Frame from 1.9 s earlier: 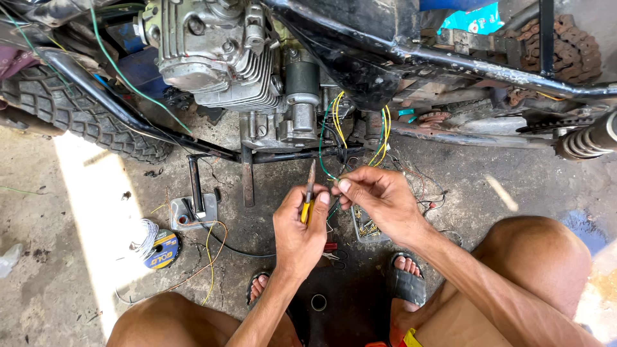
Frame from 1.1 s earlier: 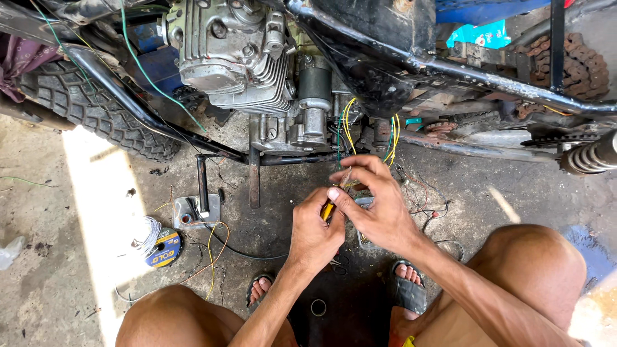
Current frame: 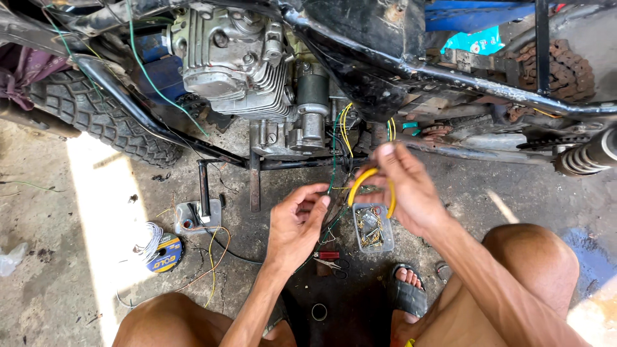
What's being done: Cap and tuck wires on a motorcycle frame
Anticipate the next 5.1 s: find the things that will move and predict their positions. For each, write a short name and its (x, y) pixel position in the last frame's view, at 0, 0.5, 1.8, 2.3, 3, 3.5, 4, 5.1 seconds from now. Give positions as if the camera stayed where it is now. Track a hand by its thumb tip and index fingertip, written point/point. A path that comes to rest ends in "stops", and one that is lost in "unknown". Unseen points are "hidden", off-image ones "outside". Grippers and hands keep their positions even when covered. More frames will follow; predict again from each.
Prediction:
yellow-handled needle-nose pliers: (378, 173) (376, 191) (358, 182) (343, 178) (350, 184) (344, 184) (340, 201) (338, 210)
green wire with metal terminal: (334, 159) (334, 159) (327, 156) (319, 147) (325, 152) (320, 161) (305, 160) (304, 165)
left hand: (324, 201)/(327, 188) (311, 194)/(314, 187) (322, 207)/(324, 192) (314, 203)/(313, 196) (317, 200)/(317, 198) (314, 199)/(316, 199) (305, 199)/(306, 196) (308, 203)/(309, 201)
right hand: (386, 144)/(373, 159) (361, 191)/(354, 187) (336, 187)/(337, 193) (323, 189)/(330, 182) (323, 194)/(331, 193) (333, 181)/(322, 187) (340, 199)/(329, 200) (329, 207)/(332, 213)

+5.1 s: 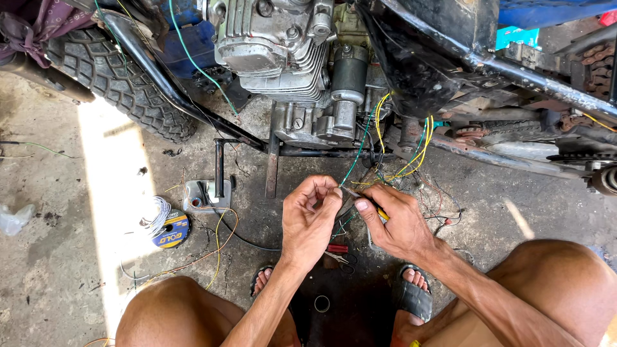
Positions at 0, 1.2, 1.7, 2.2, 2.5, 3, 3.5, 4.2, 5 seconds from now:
right hand: (360, 199)/(361, 206) (360, 200)/(364, 211) (364, 200)/(364, 215) (363, 200)/(365, 218) (364, 201)/(368, 218) (361, 201)/(368, 219) (366, 199)/(365, 222) (364, 200)/(365, 219) (371, 196)/(363, 215)

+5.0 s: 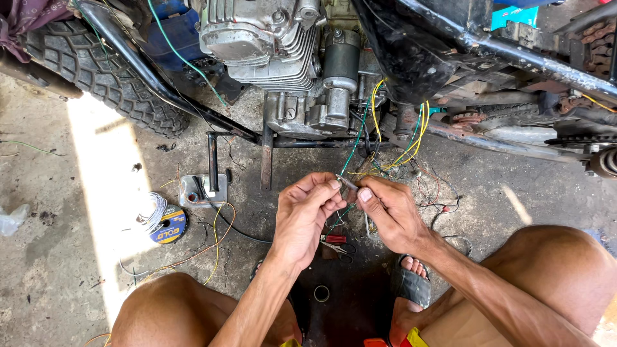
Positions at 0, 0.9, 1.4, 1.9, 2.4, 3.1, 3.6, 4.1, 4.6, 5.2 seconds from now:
right hand: (367, 187)/(359, 206) (362, 194)/(354, 212) (362, 189)/(352, 203) (364, 195)/(356, 205) (368, 192)/(360, 202) (364, 192)/(355, 201) (364, 194)/(356, 202) (359, 197)/(357, 200) (363, 191)/(357, 209) (369, 195)/(365, 213)

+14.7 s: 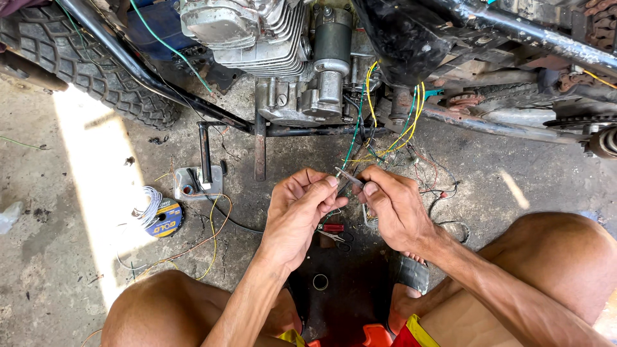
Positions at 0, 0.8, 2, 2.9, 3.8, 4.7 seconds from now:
yellow-handled needle-nose pliers: (368, 187) (364, 187) (366, 188) (365, 188) (363, 189) (373, 156)
right hand: (371, 183)/(360, 197) (369, 187)/(360, 205) (373, 185)/(367, 203) (370, 185)/(362, 196) (367, 187)/(361, 198) (346, 164)/(344, 163)

